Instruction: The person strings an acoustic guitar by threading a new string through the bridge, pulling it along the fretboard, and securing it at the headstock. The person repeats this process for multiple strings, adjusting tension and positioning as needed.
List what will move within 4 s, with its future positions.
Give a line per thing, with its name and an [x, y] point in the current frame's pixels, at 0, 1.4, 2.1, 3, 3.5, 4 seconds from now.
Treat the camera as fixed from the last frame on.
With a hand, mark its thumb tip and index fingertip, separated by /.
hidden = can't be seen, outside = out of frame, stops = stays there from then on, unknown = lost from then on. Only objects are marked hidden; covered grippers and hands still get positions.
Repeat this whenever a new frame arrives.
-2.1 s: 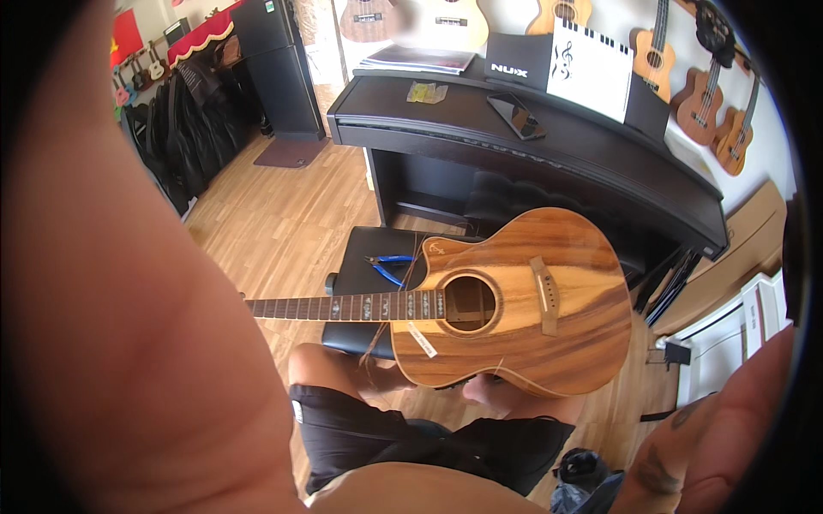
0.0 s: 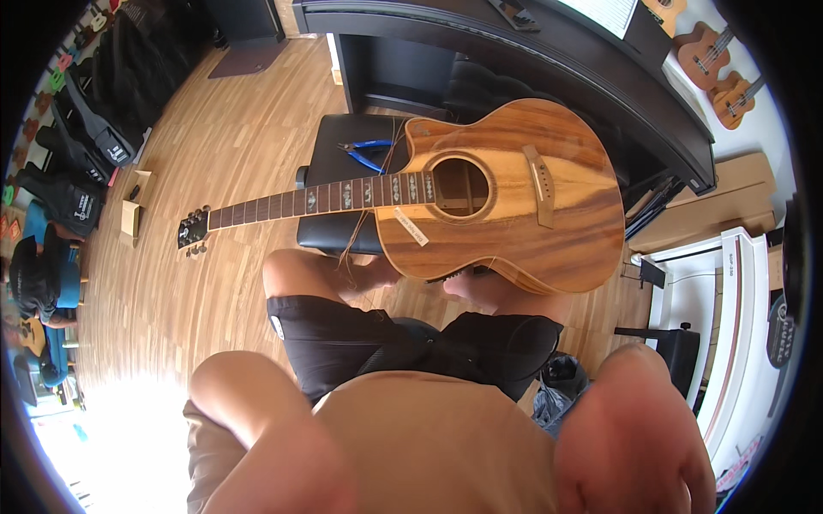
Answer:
wooden acoustic guitar: [419, 188] [419, 188] [419, 188] [422, 189] [433, 177] [443, 169]
thin steel guitar string: hidden [457, 288] [383, 227] [349, 172] [342, 178] [348, 196]
right hand: outside [468, 303]/[472, 290] [429, 269]/[432, 251] [401, 239]/[436, 170] [428, 224]/[446, 151] [439, 216]/[451, 140]

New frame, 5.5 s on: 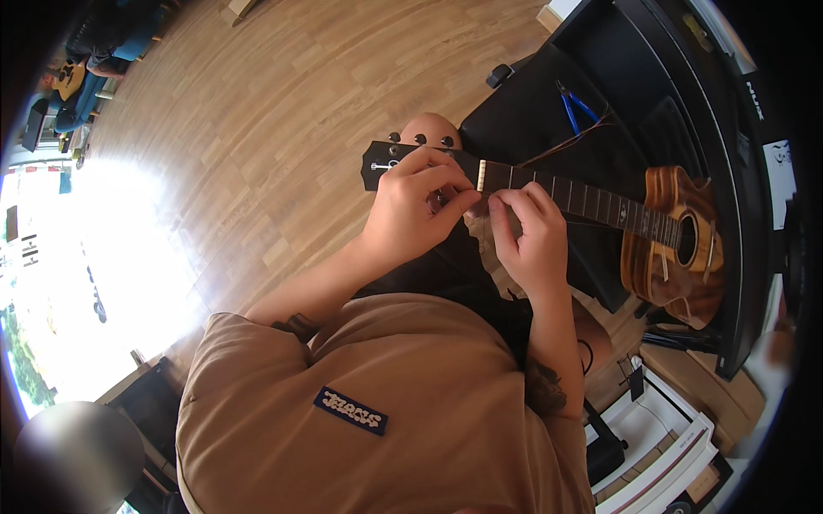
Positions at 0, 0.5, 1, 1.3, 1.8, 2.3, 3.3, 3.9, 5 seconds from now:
thin steel guitar string: [486, 194] [474, 161] [465, 154] [477, 153] [475, 152] [465, 151] [460, 158] [447, 201] [439, 188]
left hand: [470, 197]/[465, 184] [445, 162]/[443, 152] [456, 171]/[452, 151] [477, 173]/[472, 143] [472, 163]/[469, 142] [462, 162]/[455, 135] [435, 145]/[444, 135] [436, 205]/[440, 199] [417, 146]/[421, 142]
right hand: [497, 201]/[501, 203] [495, 174]/[492, 164] [471, 155]/[470, 154] [476, 150]/[474, 148] [471, 162]/[465, 146] [473, 155]/[474, 153] [466, 162]/[473, 160] [449, 209]/[460, 203] [447, 198]/[455, 194]

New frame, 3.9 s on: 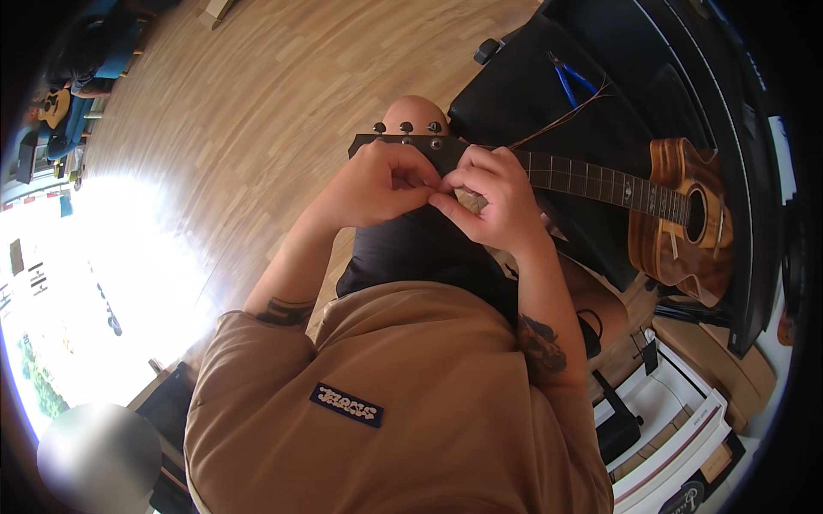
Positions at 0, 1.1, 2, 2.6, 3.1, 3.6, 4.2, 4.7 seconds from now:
thin steel guitar string: [436, 189] [425, 177] [438, 157] [444, 135] [449, 134] [439, 133] [445, 128] [438, 134]
left hand: [425, 194]/[430, 186] [397, 135]/[401, 130] [415, 165]/[425, 161] [404, 120]/[411, 119] [413, 129]/[424, 122] [424, 133]/[434, 122] [420, 132]/[420, 124] [420, 139]/[428, 127]
right hand: [438, 197]/[450, 190] [435, 186]/[443, 181] [445, 161]/[450, 155] [465, 141]/[466, 137] [459, 140]/[461, 137] [445, 145]/[449, 133] [457, 130]/[459, 126] [446, 135]/[454, 135]

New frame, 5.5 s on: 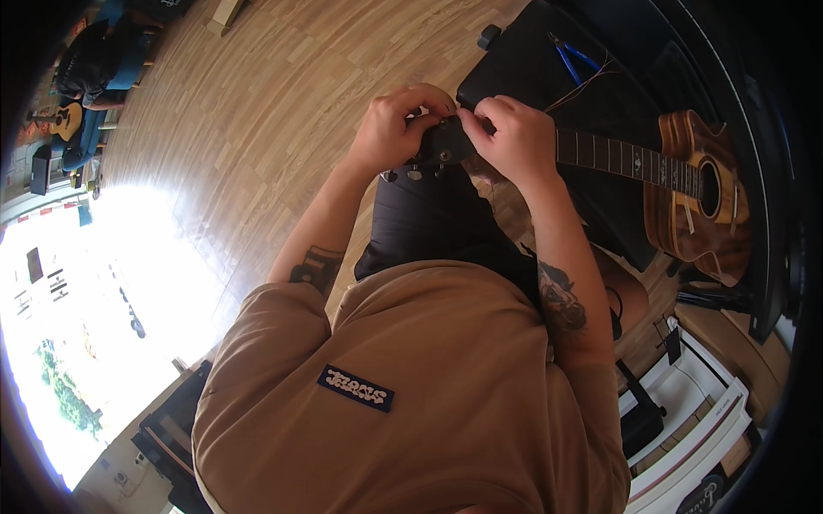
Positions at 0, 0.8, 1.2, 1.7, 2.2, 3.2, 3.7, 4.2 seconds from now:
thin steel guitar string: [454, 113] [459, 114] [457, 114] [468, 111] stops
left hand: [434, 117]/[443, 109] [432, 115]/[441, 110] [429, 119]/[437, 110] [426, 101]/[440, 92] [438, 111]/[456, 109] [445, 112]/[455, 108] stops
right hand: [465, 111]/[485, 124] [470, 114]/[495, 135] [467, 117]/[490, 136] [477, 111]/[503, 134] stops

